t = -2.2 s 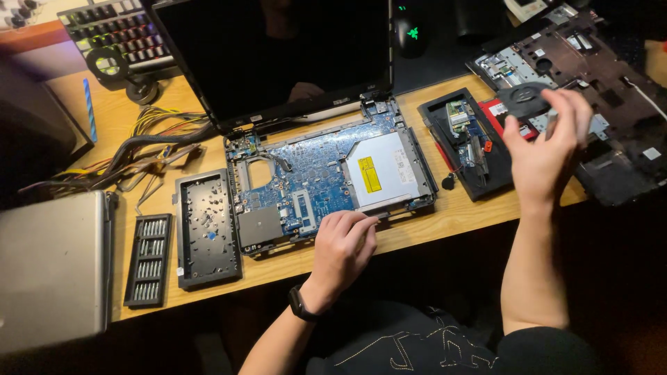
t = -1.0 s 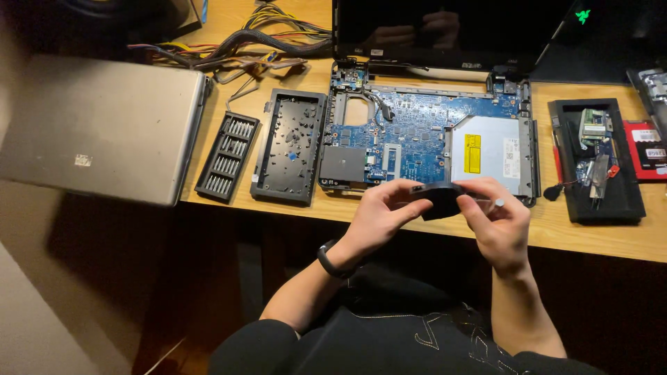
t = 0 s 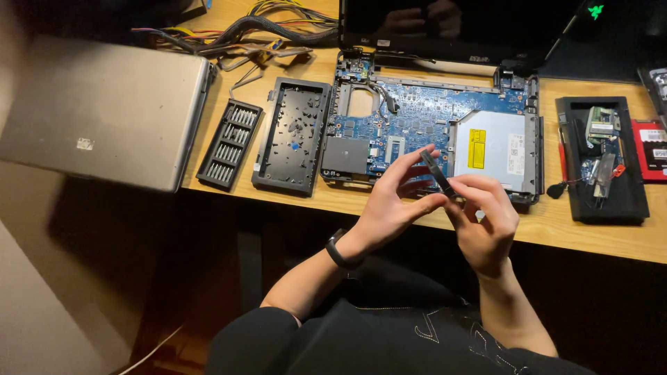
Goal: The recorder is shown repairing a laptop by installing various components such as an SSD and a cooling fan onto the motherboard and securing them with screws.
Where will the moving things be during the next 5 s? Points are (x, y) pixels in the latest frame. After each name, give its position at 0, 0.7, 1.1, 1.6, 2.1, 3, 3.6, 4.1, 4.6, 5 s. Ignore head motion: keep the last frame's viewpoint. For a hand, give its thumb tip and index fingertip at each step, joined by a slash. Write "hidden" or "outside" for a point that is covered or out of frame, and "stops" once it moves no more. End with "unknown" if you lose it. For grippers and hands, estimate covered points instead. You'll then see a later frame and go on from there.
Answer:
black laptop cooling fan: (438, 175) (429, 184) (430, 189) (430, 188) (433, 194) (439, 180) (435, 171) (369, 151) (364, 144) (361, 164)
silver precision screwdriver: (476, 213) (474, 209) (473, 204) (464, 206) (475, 211) (478, 198) (474, 196) (436, 161) (420, 152) (421, 164)
left hand: (441, 199)/(432, 147) (429, 204)/(430, 158) (430, 216)/(434, 164) (432, 216)/(429, 165) (423, 200)/(419, 187) (416, 185)/(419, 173) (413, 181)/(406, 155) (350, 139)/(351, 125) (370, 168)/(347, 115) (370, 185)/(340, 139)
right hand: (442, 197)/(454, 182) (431, 215)/(443, 184) (432, 218)/(442, 179) (434, 217)/(437, 178) (453, 205)/(449, 191) (448, 200)/(447, 188) (439, 194)/(440, 184) (407, 162)/(401, 142) (391, 159)/(386, 148) (391, 175)/(389, 163)

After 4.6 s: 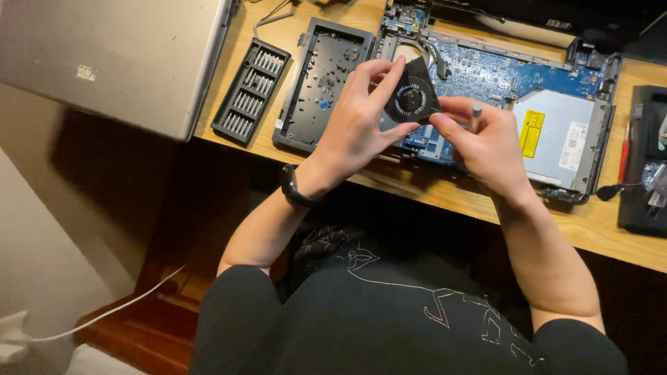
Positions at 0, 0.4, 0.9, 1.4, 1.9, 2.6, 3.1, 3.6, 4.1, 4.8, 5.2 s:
black laptop cooling fan: (411, 97) (402, 120) (398, 139) (401, 123) (420, 115) (412, 127) (417, 102) (406, 58) (418, 60) (423, 54) (415, 57)
silver precision screwdriver: (475, 117) (471, 130) (464, 150) (463, 139) (475, 128) (484, 132) (506, 144) (532, 158) (561, 161) (552, 162) (546, 166)
left hand: (412, 127)/(401, 56) (408, 148)/(386, 87) (404, 166)/(383, 109) (400, 152)/(394, 96) (400, 136)/(400, 103) (403, 127)/(405, 99) (429, 131)/(409, 75) (400, 87)/(415, 37) (411, 92)/(434, 43) (420, 81)/(435, 39) (405, 82)/(408, 51)
right hand: (438, 119)/(433, 105) (433, 138)/(432, 123) (429, 157)/(426, 145) (426, 147)/(426, 136) (441, 130)/(428, 122) (445, 137)/(435, 121) (424, 135)/(436, 126) (490, 138)/(485, 125) (523, 137)/(517, 126) (514, 138)/(509, 128) (509, 141)/(505, 131)

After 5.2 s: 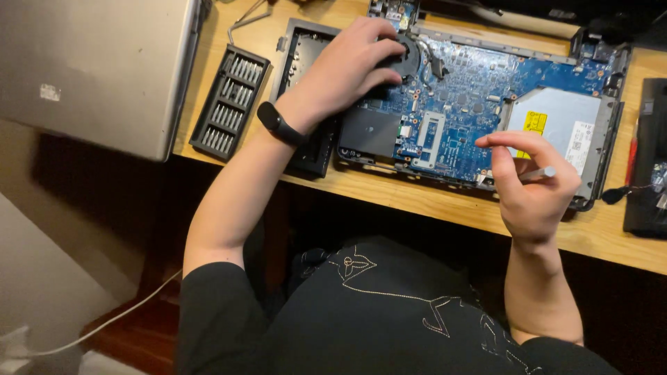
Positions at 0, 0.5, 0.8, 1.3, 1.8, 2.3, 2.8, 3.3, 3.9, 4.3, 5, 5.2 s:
silver precision screwdriver: (536, 174) (533, 171) (531, 172) (543, 178) (541, 185) (566, 185) (582, 182) (515, 203) (473, 190) (469, 193) (503, 178) (506, 176)
left hand: (392, 85)/(394, 52) (390, 81)/(390, 60) (393, 76)/(393, 63) (403, 110)/(395, 71) (412, 111)/(400, 71) (410, 115)/(391, 81) (411, 126)/(395, 84) (463, 215)/(469, 181) (427, 181)/(436, 170) (424, 187)/(432, 176) (337, 163)/(339, 148) (282, 132)/(276, 132)
right hand: (498, 148)/(494, 138) (498, 143)/(492, 141) (496, 144)/(491, 142) (514, 151)/(504, 142) (516, 158)/(502, 148) (552, 156)/(528, 144) (575, 150)/(544, 147) (569, 176)/(506, 180) (469, 201)/(479, 181) (472, 198)/(474, 189) (529, 172)/(506, 186) (532, 172)/(509, 186)

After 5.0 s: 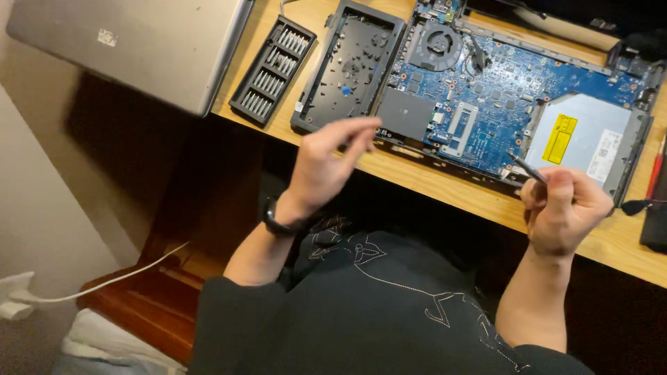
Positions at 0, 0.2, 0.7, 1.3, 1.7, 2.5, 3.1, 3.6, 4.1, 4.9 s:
silver precision screwdriver: (534, 174) (537, 172) (545, 158) (531, 159) (530, 157) (524, 156) (523, 158) (524, 156) (504, 167) (502, 177)
left hand: (371, 136)/(374, 121) (317, 99)/(312, 98) (316, 75)/(307, 74) (350, 57)/(346, 50) (353, 43)/(363, 38) (350, 55)/(348, 50) (370, 52)/(367, 48) (435, 106)/(431, 118) (457, 149)/(460, 143) (462, 163)/(464, 155)
right hand: (564, 170)/(535, 183) (567, 170)/(537, 184) (573, 164)/(554, 176) (558, 161)/(540, 175) (554, 159)/(537, 171) (549, 159)/(533, 169) (550, 157)/(534, 166) (549, 156)/(533, 158) (507, 179)/(512, 164) (507, 188)/(511, 175)

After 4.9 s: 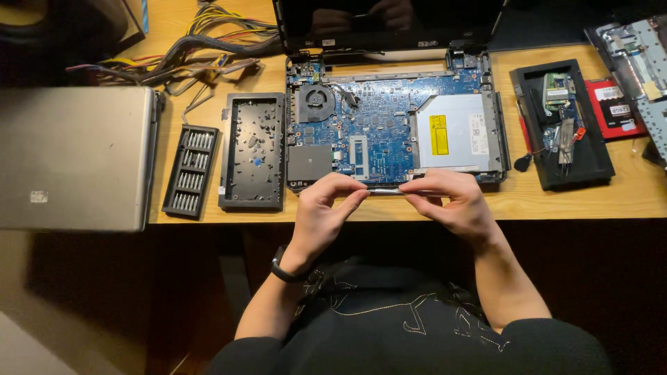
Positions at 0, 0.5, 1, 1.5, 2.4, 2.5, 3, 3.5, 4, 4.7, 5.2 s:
silver precision screwdriver: (399, 192) (400, 193) (402, 192) (400, 189) (358, 102) (352, 104) (339, 106) (336, 107) (330, 114) (330, 108) (333, 113)
tiny screw: hidden hidden hidden (365, 190) (332, 119) (328, 120) (316, 126) (320, 126) (326, 125) stops
left hand: (363, 195)/(362, 188) (366, 200)/(365, 191) (369, 198)/(367, 189) (364, 197)/(361, 176) (333, 158)/(318, 138) stops
right hand: (410, 198)/(405, 187) (410, 200)/(405, 189) (412, 200)/(408, 189) (412, 196)/(406, 184) (355, 110)/(352, 99) (350, 111)/(346, 101) (341, 112)/(339, 105) (338, 112)/(334, 100) (329, 114)/(340, 99) (331, 111)/(332, 97) (330, 107)/(346, 94)

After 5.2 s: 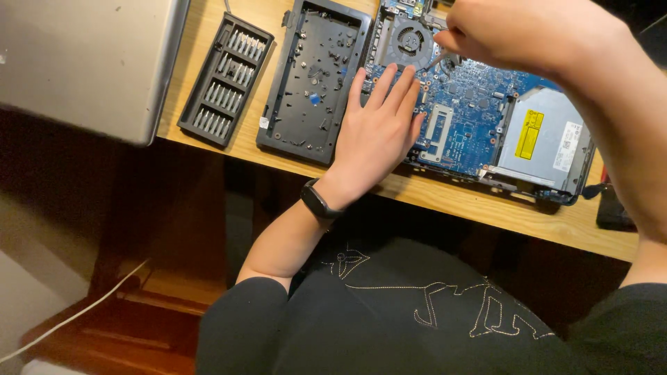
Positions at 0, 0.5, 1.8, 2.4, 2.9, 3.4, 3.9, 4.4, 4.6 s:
silver precision screwdriver: (441, 56) (448, 51) (479, 185) (470, 182) (471, 182) (467, 183) (470, 186) (499, 189) (502, 192)
left hand: (420, 115)/(414, 81) (420, 115)/(414, 82) (303, 110)/(297, 108) (313, 73)/(309, 69) (334, 50)/(327, 51) (335, 50)/(327, 49) (384, 123)/(379, 121) (430, 142)/(442, 141) (429, 148)/(446, 149)
right hand: (444, 48)/(470, 37) (448, 59)/(453, 41) (483, 186)/(488, 179) (472, 183)/(476, 179) (468, 180)/(471, 175) (468, 185)/(471, 177) (467, 189)/(469, 179) (501, 195)/(508, 181) (511, 199)/(517, 188)

